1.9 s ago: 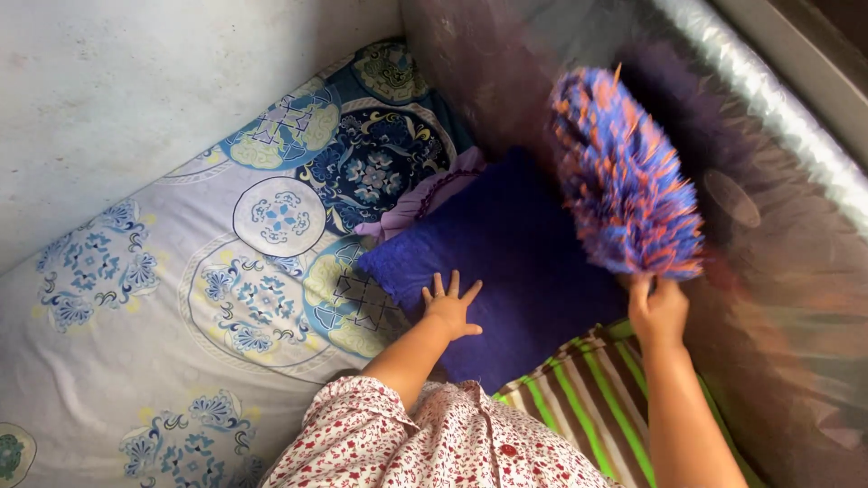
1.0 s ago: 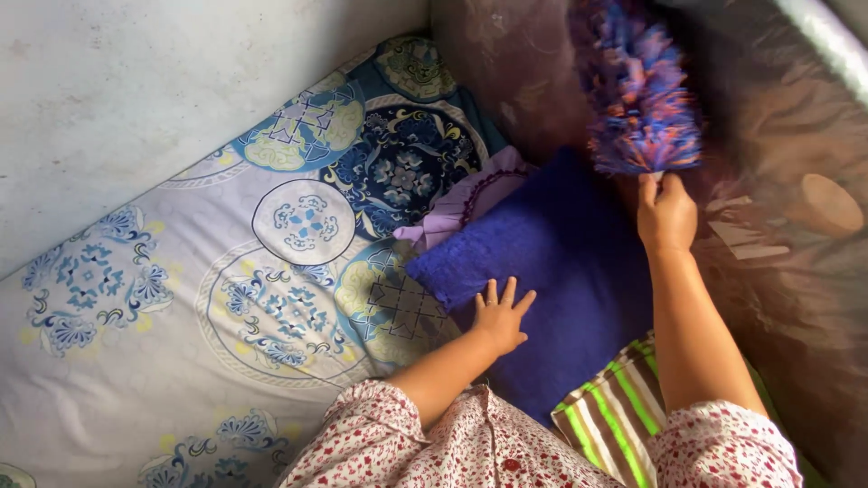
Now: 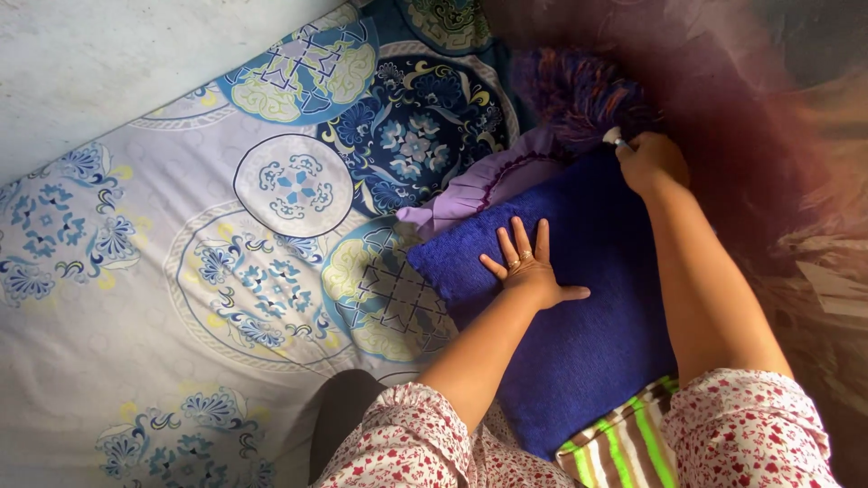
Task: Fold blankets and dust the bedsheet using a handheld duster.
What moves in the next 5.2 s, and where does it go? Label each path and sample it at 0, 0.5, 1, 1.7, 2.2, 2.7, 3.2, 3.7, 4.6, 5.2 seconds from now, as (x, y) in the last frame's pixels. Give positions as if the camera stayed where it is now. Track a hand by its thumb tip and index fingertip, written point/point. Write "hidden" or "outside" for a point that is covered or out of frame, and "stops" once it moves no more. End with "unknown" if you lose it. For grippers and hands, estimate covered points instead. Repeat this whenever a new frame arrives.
blue and orange duster: (586, 102) (580, 11) (527, 24) outside (797, 50) (818, 187) (687, 266) (359, 273) (378, 199) (383, 188)
left hand: (586, 296)/(537, 217) (585, 292)/(538, 217) (586, 286)/(538, 220) (587, 289)/(537, 222) (587, 290)/(537, 221) (588, 301)/(537, 228) (551, 333)/(523, 291) (342, 329)/(290, 317) (320, 333)/(259, 324) (322, 330)/(263, 323)
right hand: (619, 149)/(629, 148) (605, 47)/(602, 28) (563, 75)/(558, 93) (681, 59)/(708, 26) (678, 164)/(718, 132) (702, 271)/(753, 249) (629, 343)/(655, 311) (404, 349)/(397, 344) (377, 270)/(375, 255) (378, 255)/(379, 243)

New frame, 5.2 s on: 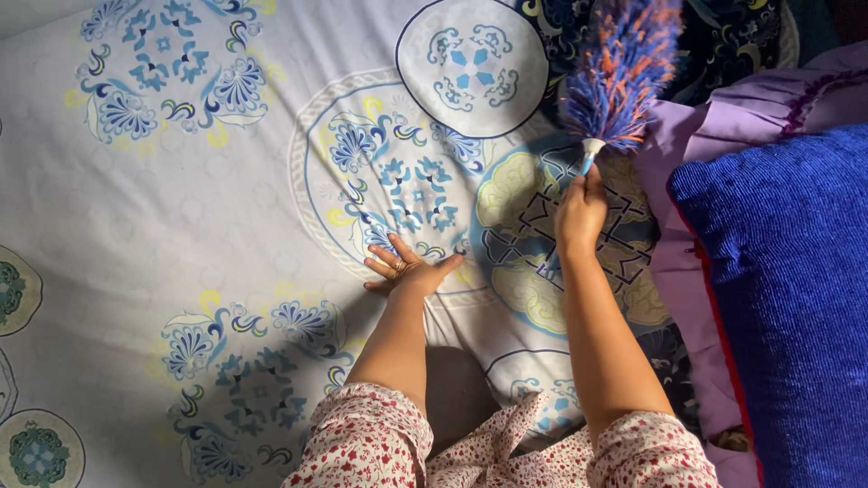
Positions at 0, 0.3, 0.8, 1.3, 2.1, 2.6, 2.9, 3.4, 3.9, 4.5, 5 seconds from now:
blue and orange duster: (618, 79) (531, 82) (681, 70) (625, 65) (693, 18) outside (490, 9) (476, 49) (465, 59) (420, 129) (469, 177)
left hand: (463, 259)/(387, 234) (463, 258)/(388, 234) (464, 259)/(387, 235) (464, 260)/(387, 235) (462, 260)/(387, 237) (463, 261)/(388, 238) (463, 262)/(388, 239) (466, 260)/(390, 240) (467, 262)/(393, 239) (466, 264)/(394, 239) (429, 274)/(368, 241)
right hand: (572, 175)/(573, 161) (519, 180)/(517, 164) (604, 152)/(613, 130) (577, 158)/(586, 136) (636, 92)/(652, 63) (567, 68)/(589, 35) (502, 101)/(508, 68) (470, 157)/(477, 129) (465, 177)/(470, 149) (467, 253)/(468, 226) (484, 297)/(488, 271)

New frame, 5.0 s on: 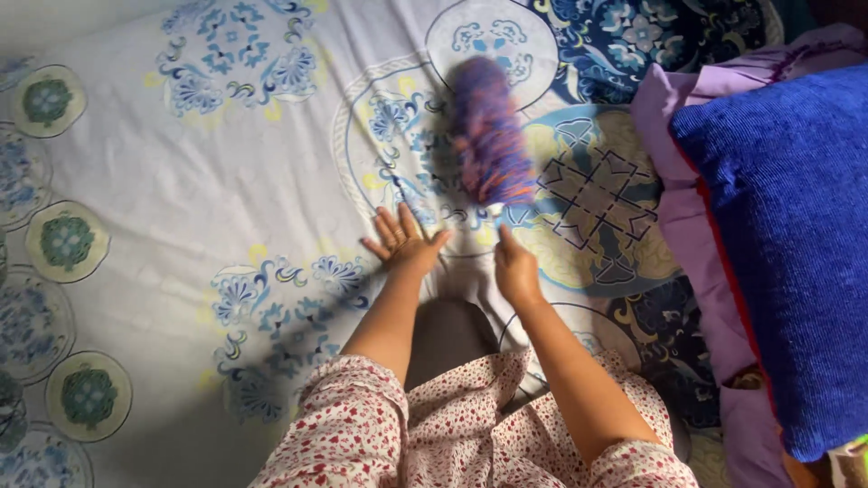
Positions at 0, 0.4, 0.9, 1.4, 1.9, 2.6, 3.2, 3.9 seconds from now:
blue and orange duster: (488, 138) (453, 114) (347, 134) (395, 93) (387, 46) (300, 58) (229, 150) (228, 162)
left hand: (451, 232)/(397, 203) (345, 247)/(274, 247) (346, 244)/(281, 248) (346, 245)/(281, 249) (347, 245)/(284, 249) (347, 244)/(287, 252) stops
right hand: (501, 248)/(505, 225) (475, 227)/(478, 204) (400, 227)/(398, 204) (407, 187)/(414, 165) (408, 142)/(411, 122) (347, 147)/(346, 130) (322, 203)/(311, 185) (318, 221)/(306, 201)

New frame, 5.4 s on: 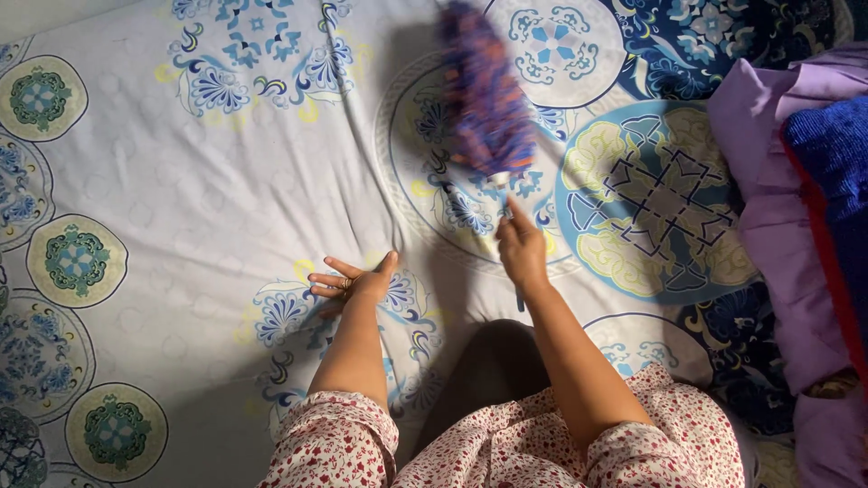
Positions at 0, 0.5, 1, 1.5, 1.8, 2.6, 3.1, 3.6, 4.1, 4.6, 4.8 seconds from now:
blue and orange duster: (486, 102) (405, 143) (620, 124) (585, 100) (579, 126) (586, 194) (669, 171) (676, 114) (565, 96) (504, 81) (494, 69)
left hand: (396, 254)/(324, 259) (395, 255)/(321, 259) (398, 252)/(323, 257) (397, 252)/(325, 258) (397, 251)/(323, 257) (389, 242)/(330, 255) (519, 213)/(477, 181) (510, 213)/(472, 181) (509, 216)/(468, 188) (507, 213)/(470, 183) (502, 209)/(466, 180)
right hand: (496, 225)/(498, 201) (462, 246)/(459, 219) (574, 226)/(587, 205) (551, 222)/(560, 200) (549, 239)/(561, 218) (615, 301)/(614, 275) (645, 281)/(653, 260) (665, 200)/(666, 184) (595, 181)/(590, 164) (537, 162)/(535, 143) (531, 157)/(530, 138)

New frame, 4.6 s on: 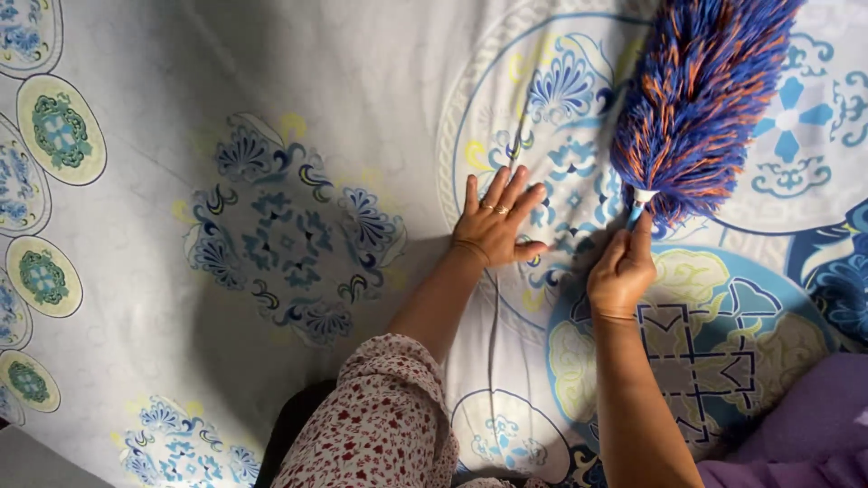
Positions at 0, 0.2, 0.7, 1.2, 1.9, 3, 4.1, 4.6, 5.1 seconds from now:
blue and orange duster: (696, 108) (703, 82) (710, 68) (711, 57) outside outside outside outside (457, 153)
left hand: (544, 246)/(539, 186) (542, 241)/(537, 181) (366, 146)/(275, 86) (354, 129)/(275, 75) (338, 123)/(274, 79) (344, 127)/(282, 81) (228, 171)/(160, 132) (231, 174)/(157, 136) (226, 164)/(155, 128)
right hand: (624, 232)/(645, 210) (624, 220)/(647, 199) (626, 218)/(644, 199) (626, 224)/(648, 209) (514, 10)/(513, 17) (370, 104)/(376, 86) (348, 95)/(351, 64) (339, 93)/(339, 64) (394, 247)/(403, 237)

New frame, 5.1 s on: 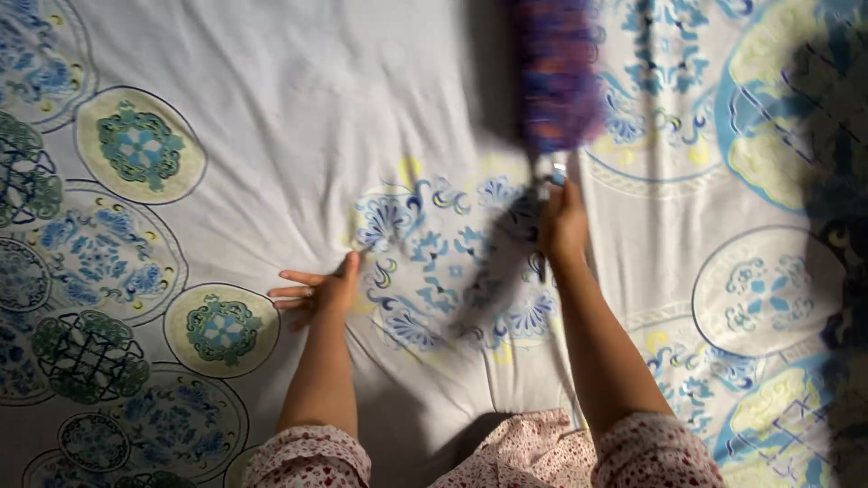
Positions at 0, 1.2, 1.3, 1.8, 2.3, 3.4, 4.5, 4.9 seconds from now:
blue and orange duster: (556, 79) (824, 311) (740, 291) (712, 304) (822, 364) outside (850, 367) (860, 435)
left hand: (356, 256)/(281, 275) (555, 297)/(537, 266) (558, 300)/(541, 269) (561, 304)/(544, 272) (653, 374)/(613, 323) (735, 409)/(682, 346) (725, 449)/(694, 394) outside
right hand: (555, 188)/(551, 180) (740, 359)/(721, 353) (684, 364)/(672, 359) (696, 398)/(691, 388) (743, 420)/(732, 413) (849, 323)/(842, 320) (824, 453)/(811, 450) outside

